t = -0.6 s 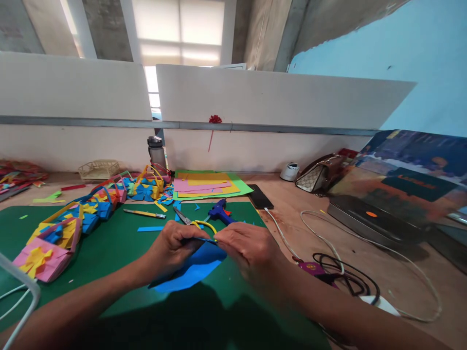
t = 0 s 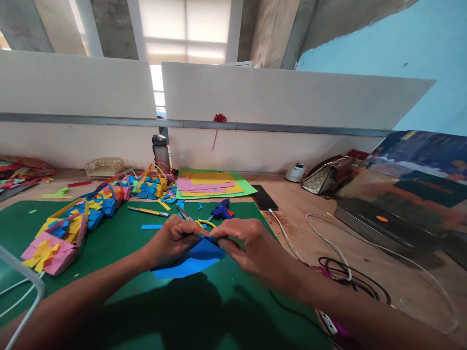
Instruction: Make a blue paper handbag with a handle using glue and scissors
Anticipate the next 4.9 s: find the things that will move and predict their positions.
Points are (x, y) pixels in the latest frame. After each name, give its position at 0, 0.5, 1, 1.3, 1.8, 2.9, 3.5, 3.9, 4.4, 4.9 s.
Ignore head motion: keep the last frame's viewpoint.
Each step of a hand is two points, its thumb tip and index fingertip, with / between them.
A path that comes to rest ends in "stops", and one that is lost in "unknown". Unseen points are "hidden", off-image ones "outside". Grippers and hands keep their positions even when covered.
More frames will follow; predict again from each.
blue folded paper bag: (193, 260) (196, 256) (199, 255) (184, 257) (175, 250) stops
dark blue hot glue gun: (223, 211) (223, 211) (223, 211) (223, 211) (221, 208) (218, 236) (220, 235) stops
left hand: (203, 235)/(212, 241) (201, 235)/(210, 246) (205, 236)/(210, 246) (201, 236)/(200, 243) (193, 232)/(189, 234) (195, 228)/(191, 233) (195, 231)/(193, 235) stops
right hand: (220, 237)/(208, 241) (224, 240)/(213, 239) (221, 231)/(217, 241) (225, 214)/(222, 221) (222, 217)/(224, 210) (236, 256)/(221, 232) (238, 253)/(222, 233) (237, 255)/(222, 234) stops

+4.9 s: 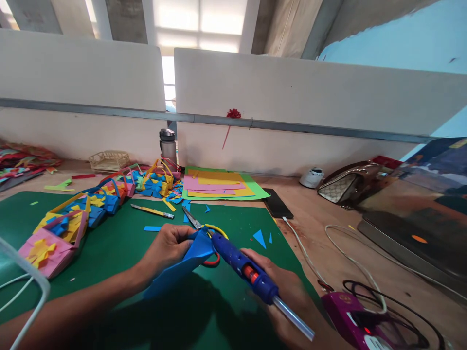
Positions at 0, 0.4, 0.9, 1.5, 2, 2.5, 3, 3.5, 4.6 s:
blue folded paper bag: (181, 265) (181, 266) (183, 266) (184, 289) (177, 283) (178, 281) (179, 283) (177, 289) (177, 289)
dark blue hot glue gun: (243, 265) (243, 266) (247, 258) (230, 208) (233, 225) stops
left hand: (202, 244)/(201, 248) (202, 245)/(203, 249) (201, 247)/(200, 248) (188, 255)/(202, 258) (188, 247)/(205, 252) (189, 246)/(204, 252) (192, 247)/(204, 255) (194, 250)/(206, 258) (191, 246)/(201, 255)
right hand: (256, 283)/(239, 254) (261, 286)/(239, 251) (259, 272)/(242, 241) (246, 214)/(235, 202) (213, 236)/(207, 233) (208, 250)/(205, 255) (211, 246)/(206, 255) (213, 251)/(206, 266) (211, 252)/(209, 262)

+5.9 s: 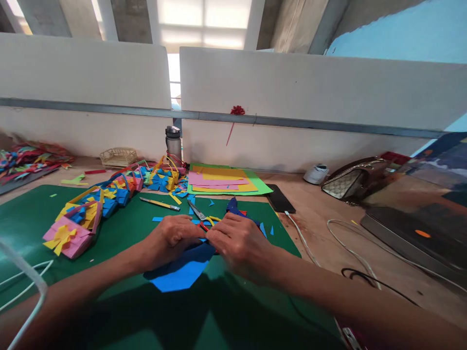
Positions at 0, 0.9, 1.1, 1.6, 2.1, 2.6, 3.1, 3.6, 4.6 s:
blue folded paper bag: (184, 269) (195, 219) (196, 218) (196, 223) (194, 223) (194, 221) (194, 211) (205, 212) (201, 259)
left hand: (200, 235)/(209, 241) (205, 240)/(195, 261) (207, 238)/(200, 257) (203, 236)/(197, 255) (206, 237)/(198, 253) (210, 239)/(205, 249) (206, 234)/(213, 229) (201, 228)/(197, 237) (179, 270)/(189, 272)
right hand: (214, 235)/(214, 245) (209, 243)/(207, 238) (208, 242)/(206, 238) (210, 225)/(211, 236) (209, 226)/(208, 234) (204, 234)/(204, 229) (208, 235)/(199, 219) (227, 238)/(225, 238) (212, 276)/(209, 261)

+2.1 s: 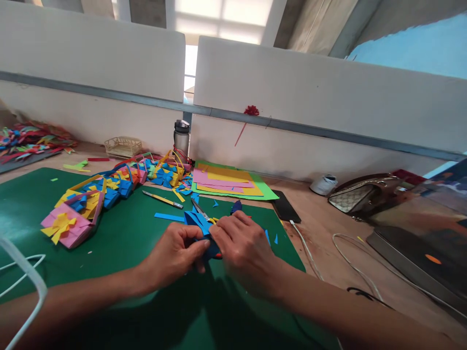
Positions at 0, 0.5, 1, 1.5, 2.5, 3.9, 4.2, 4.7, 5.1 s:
blue folded paper bag: (201, 227) (201, 224) (203, 215) (214, 216) (205, 265) (210, 258) stops
left hand: (213, 243)/(203, 259) (219, 246)/(212, 257) (215, 241)/(222, 235) (209, 233)/(203, 242) (181, 274)/(191, 277) (191, 254)/(185, 252) (194, 260)/(192, 262) (181, 235)/(179, 242) (184, 231)/(186, 234)
right hand: (218, 232)/(215, 240) (212, 240)/(211, 234) (216, 241)/(207, 223) (237, 248)/(235, 247) (215, 284)/(213, 268) (220, 272)/(222, 280) (219, 273)/(221, 284) (221, 273)/(224, 285) (223, 271)/(226, 283)

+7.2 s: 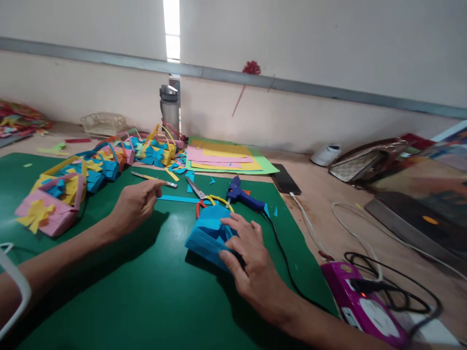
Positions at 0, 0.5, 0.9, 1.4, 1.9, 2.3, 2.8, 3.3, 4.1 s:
blue folded paper bag: (210, 235) (211, 237) (209, 227) (209, 228) (212, 226) (211, 225) (212, 227) (212, 233) (213, 233)
left hand: (157, 190)/(168, 186) (201, 254)/(204, 257) (193, 242)/(192, 245) (196, 246)/(189, 248) (190, 238)/(185, 243) (190, 237)/(183, 243) (201, 246)/(194, 247) (208, 254)/(201, 255) (193, 242)/(195, 249)
right hand: (226, 247)/(225, 257) (222, 256)/(220, 262) (232, 251)/(226, 243) (230, 250)/(229, 254) (235, 243)/(231, 249) (243, 245)/(228, 244) (222, 242)/(224, 247) (223, 248)/(221, 255) (226, 247)/(226, 257)

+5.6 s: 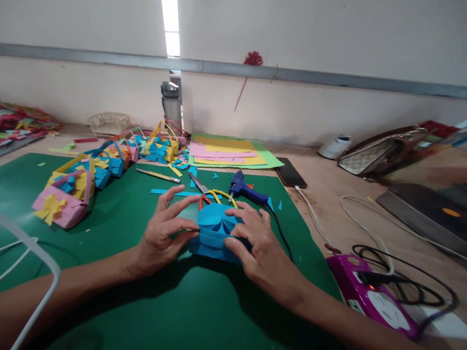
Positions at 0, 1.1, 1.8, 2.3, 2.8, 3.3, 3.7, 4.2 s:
blue folded paper bag: (215, 231) (212, 229) (217, 225) (216, 217) (214, 217) (215, 225) (219, 210) (216, 210)
left hand: (195, 226)/(198, 231) (184, 211)/(183, 219) (196, 225)/(202, 216) (197, 229)/(195, 234) (195, 229)/(194, 235) (204, 236)/(203, 240) (196, 223)/(188, 212) (195, 223)/(190, 229)
right hand: (228, 235)/(233, 249) (230, 237)/(230, 249) (232, 234)/(231, 245) (229, 235)/(231, 209) (235, 227)/(240, 232) (229, 234)/(233, 243) (245, 218)/(248, 228) (239, 221)/(243, 230)

